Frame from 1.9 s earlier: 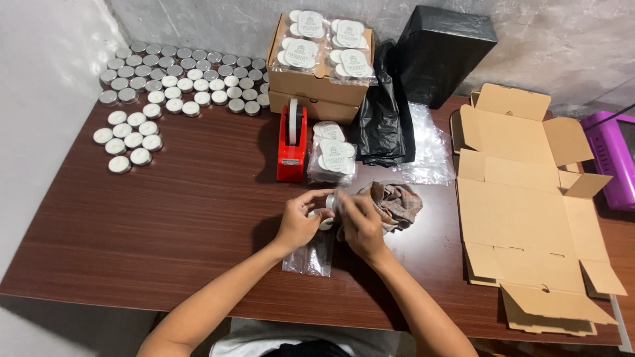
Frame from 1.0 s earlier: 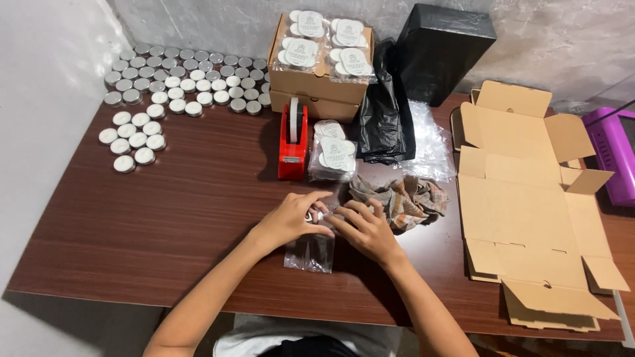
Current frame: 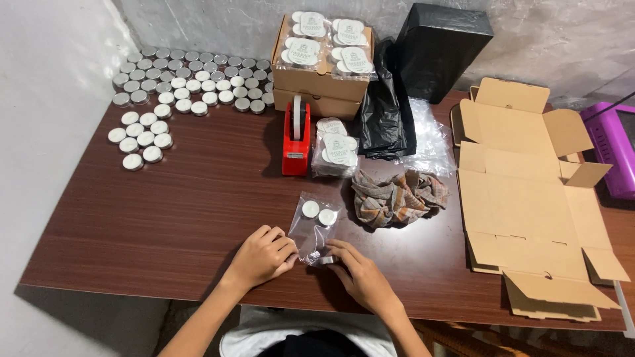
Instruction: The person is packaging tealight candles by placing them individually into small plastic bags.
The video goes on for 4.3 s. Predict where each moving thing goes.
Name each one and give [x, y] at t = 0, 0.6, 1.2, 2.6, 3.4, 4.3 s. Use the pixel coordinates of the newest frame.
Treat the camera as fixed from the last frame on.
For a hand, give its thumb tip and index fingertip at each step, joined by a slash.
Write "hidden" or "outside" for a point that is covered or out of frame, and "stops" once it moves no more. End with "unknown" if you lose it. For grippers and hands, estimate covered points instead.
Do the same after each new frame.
white tealight candle in metal cup: [326, 260] [332, 251] [339, 243] [325, 219] [320, 223] [327, 221]
white tealight candle in metal cup: [163, 141] [163, 141] [163, 141] [163, 141] [163, 141] [185, 146]
left hand: [296, 252]/[291, 253] [304, 247]/[304, 241] [305, 250]/[297, 248] [309, 248]/[308, 245] [259, 208]/[264, 203] [187, 156]/[183, 151]
right hand: [331, 267]/[327, 254] [335, 260]/[335, 248] [341, 250]/[335, 243] [317, 260]/[317, 248] [316, 259]/[308, 226] [361, 214]/[371, 180]

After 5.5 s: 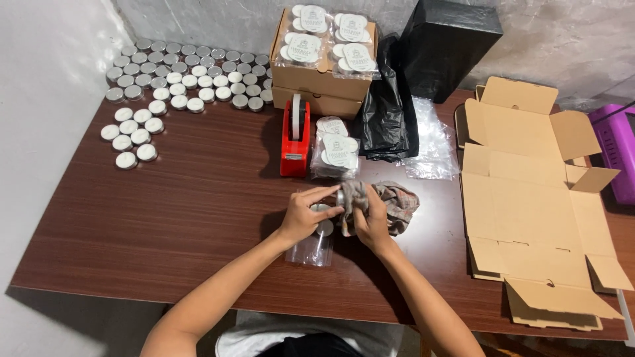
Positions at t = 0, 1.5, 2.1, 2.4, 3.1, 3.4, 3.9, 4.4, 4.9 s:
right hand: [356, 197]/[349, 187] [344, 208]/[343, 198] [352, 204]/[350, 190] [346, 212]/[348, 192] [340, 215]/[342, 193] [340, 218]/[337, 203] [343, 211]/[347, 196] [346, 212]/[343, 199] [348, 218]/[343, 206]

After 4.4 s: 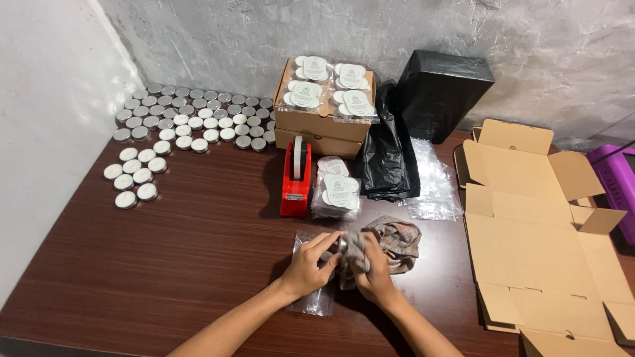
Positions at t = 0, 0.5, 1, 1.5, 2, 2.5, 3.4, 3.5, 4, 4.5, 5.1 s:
left hand: [344, 255]/[345, 231] [338, 256]/[348, 235] [335, 257]/[347, 235] [340, 260]/[346, 238] [345, 263]/[348, 245] [350, 269]/[352, 250] [346, 254]/[343, 233] [345, 253]/[343, 233] [352, 269]/[346, 235] [348, 255]/[343, 234] [348, 255]/[344, 233]
right hand: [350, 254]/[347, 241] [352, 261]/[347, 248] [351, 263]/[347, 249] [352, 263]/[348, 250] [339, 278]/[347, 261] [350, 281]/[349, 253] [349, 258]/[349, 247] [351, 259]/[349, 244] [357, 256]/[362, 226] [359, 243]/[353, 242] [349, 248]/[348, 248]

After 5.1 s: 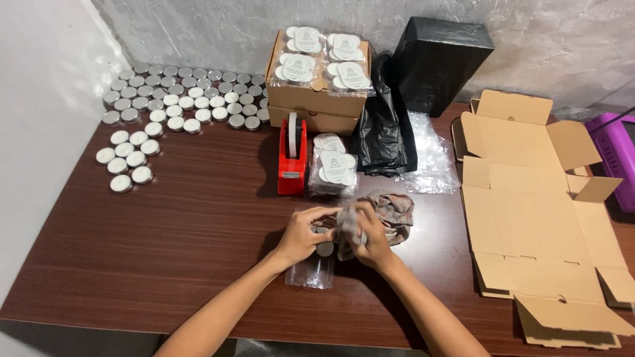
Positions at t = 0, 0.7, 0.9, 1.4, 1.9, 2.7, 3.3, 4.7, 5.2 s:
patterned gray-brown cloth: [378, 220] [379, 218] [380, 218] [379, 222] [382, 220] [382, 221] [379, 222] [409, 221] [409, 221]
white tealight candle in metal cup: [339, 221] [339, 215] [342, 218] [342, 225] [343, 223] [343, 216] [343, 221] [320, 250] [326, 277]
left hand: [344, 231]/[340, 210] [340, 226]/[337, 206] [346, 231]/[343, 209] [341, 234]/[345, 211] [343, 241]/[344, 215] [344, 231]/[339, 212] [345, 230]/[343, 209] [322, 266]/[320, 230] [301, 303]/[297, 267]
right hand: [346, 225]/[345, 225] [347, 213]/[342, 222] [353, 214]/[340, 232] [355, 219]/[354, 220] [349, 226]/[349, 217] [344, 236]/[345, 216] [347, 236]/[346, 226] [362, 247]/[385, 216] [326, 284]/[324, 270]

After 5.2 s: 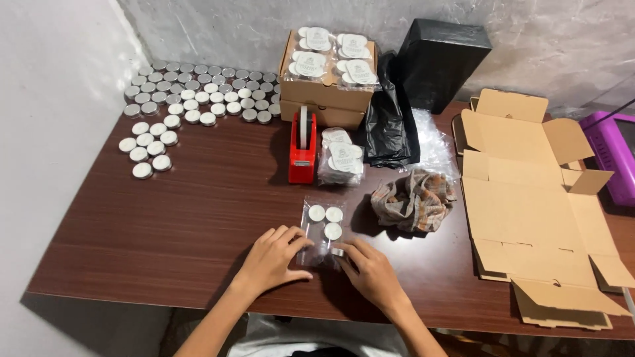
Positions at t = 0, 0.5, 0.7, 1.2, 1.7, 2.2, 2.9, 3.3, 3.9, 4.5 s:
white tealight candle in metal cup: [336, 251] [324, 268] [322, 254] [313, 223] stops
stack of bagged, labeled tealights: [341, 164] [341, 164] [341, 164] [341, 164] [341, 164] [341, 164] [344, 162] [371, 168] [383, 167] [383, 167]
left hand: [312, 278]/[309, 244] [310, 254]/[310, 253] [314, 257]/[315, 254] [314, 259]/[313, 257] [304, 261]/[306, 258] [307, 259]/[308, 244] [341, 209]/[322, 180] [367, 218]/[353, 183] [322, 235]/[324, 217] [316, 224]/[318, 202]
right hand: [336, 259]/[335, 246] [325, 274]/[324, 265] [325, 262]/[320, 254] [324, 261]/[319, 239] [377, 159]/[372, 152] [364, 141]/[361, 128] [352, 186]/[348, 143] [382, 193]/[375, 152] [352, 155]/[353, 150] [343, 150]/[342, 146]

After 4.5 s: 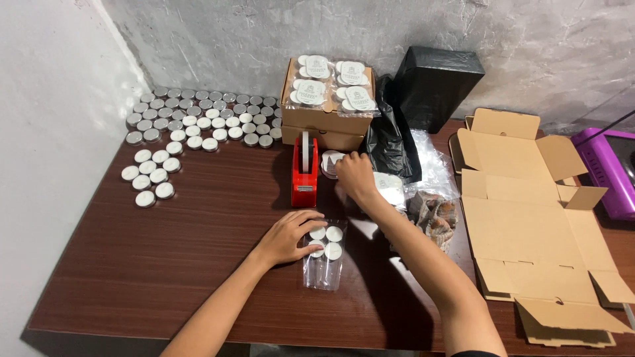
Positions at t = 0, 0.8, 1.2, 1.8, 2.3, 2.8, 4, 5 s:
white printed paper label: [335, 163] [346, 232] [352, 273] [321, 292] [326, 250] [328, 239] [333, 234] [335, 231]
left hand: [322, 249]/[324, 227] [335, 241]/[337, 241] [316, 299]/[312, 259] [312, 276]/[308, 274] [317, 275]/[315, 272] [322, 278]/[323, 272] stops
right hand: [345, 171]/[344, 167] [351, 240]/[351, 236] [361, 281]/[359, 274] [329, 303]/[335, 301] [336, 263]/[339, 269] [338, 264]/[343, 267] [342, 258]/[342, 259] [337, 261]/[340, 259]

